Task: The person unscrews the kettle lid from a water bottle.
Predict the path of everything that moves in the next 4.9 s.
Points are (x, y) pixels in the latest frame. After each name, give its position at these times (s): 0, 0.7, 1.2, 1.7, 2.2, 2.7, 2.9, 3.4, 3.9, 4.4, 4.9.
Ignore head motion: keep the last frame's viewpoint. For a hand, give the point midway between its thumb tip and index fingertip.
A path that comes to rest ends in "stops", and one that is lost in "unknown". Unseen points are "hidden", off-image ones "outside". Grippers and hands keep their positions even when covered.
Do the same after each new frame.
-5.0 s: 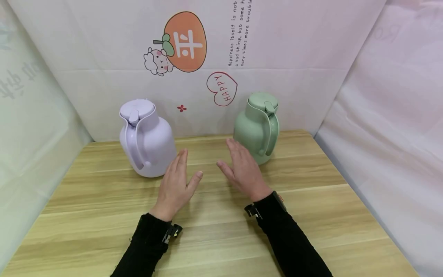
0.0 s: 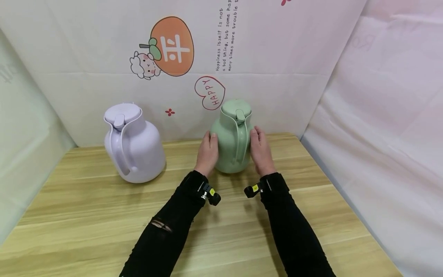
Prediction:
green thermos kettle: (232, 140) (224, 143) (219, 146) (216, 148) (212, 151) (209, 153) (208, 154) (205, 156) (202, 159) (201, 162) (200, 164)
green kettle lid: (237, 109) (228, 111) (223, 113) (219, 115) (213, 117) (210, 119) (209, 120) (206, 123) (203, 125) (202, 128) (200, 130)
right hand: (259, 127) (252, 130) (247, 132) (243, 134) (238, 136) (236, 138) (235, 139) (232, 140) (230, 143) (228, 145) (227, 148)

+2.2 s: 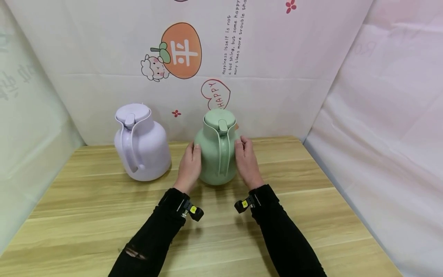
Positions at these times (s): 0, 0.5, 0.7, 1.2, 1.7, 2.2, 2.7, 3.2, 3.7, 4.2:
green thermos kettle: (217, 151) (215, 153) (214, 153) (212, 156) (209, 158) (207, 161) stops
green kettle lid: (219, 119) (216, 120) (216, 121) (213, 124) (210, 125) (208, 129) stops
left hand: (200, 140) (196, 142) (194, 143) (192, 146) (189, 149) (187, 151) unknown
right hand: (243, 138) (241, 139) (239, 140) (237, 141) (235, 144) (233, 146) stops

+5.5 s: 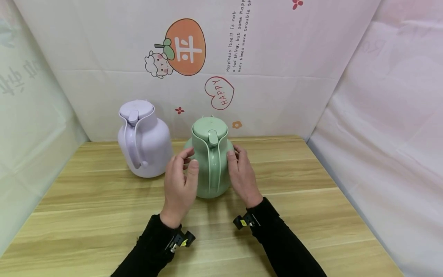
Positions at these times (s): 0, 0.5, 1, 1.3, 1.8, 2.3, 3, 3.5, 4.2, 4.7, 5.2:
left hand: (198, 154) (215, 159) (224, 162) (228, 163) (229, 165) (229, 165) (228, 168) stops
right hand: (236, 147) (236, 147) (236, 147) (235, 147) (235, 147) (236, 146) (242, 123) (227, 108) (209, 115) (206, 129) (207, 132)

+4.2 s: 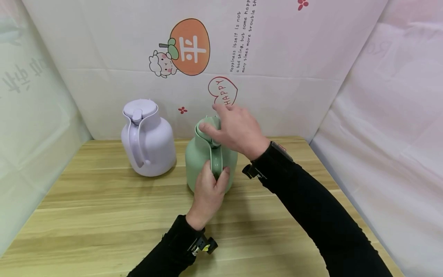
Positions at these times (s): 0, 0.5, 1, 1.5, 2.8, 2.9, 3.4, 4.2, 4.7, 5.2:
right hand: (213, 115) (209, 129) (210, 132) (210, 132) (208, 129) (208, 129) (208, 130) (213, 132) stops

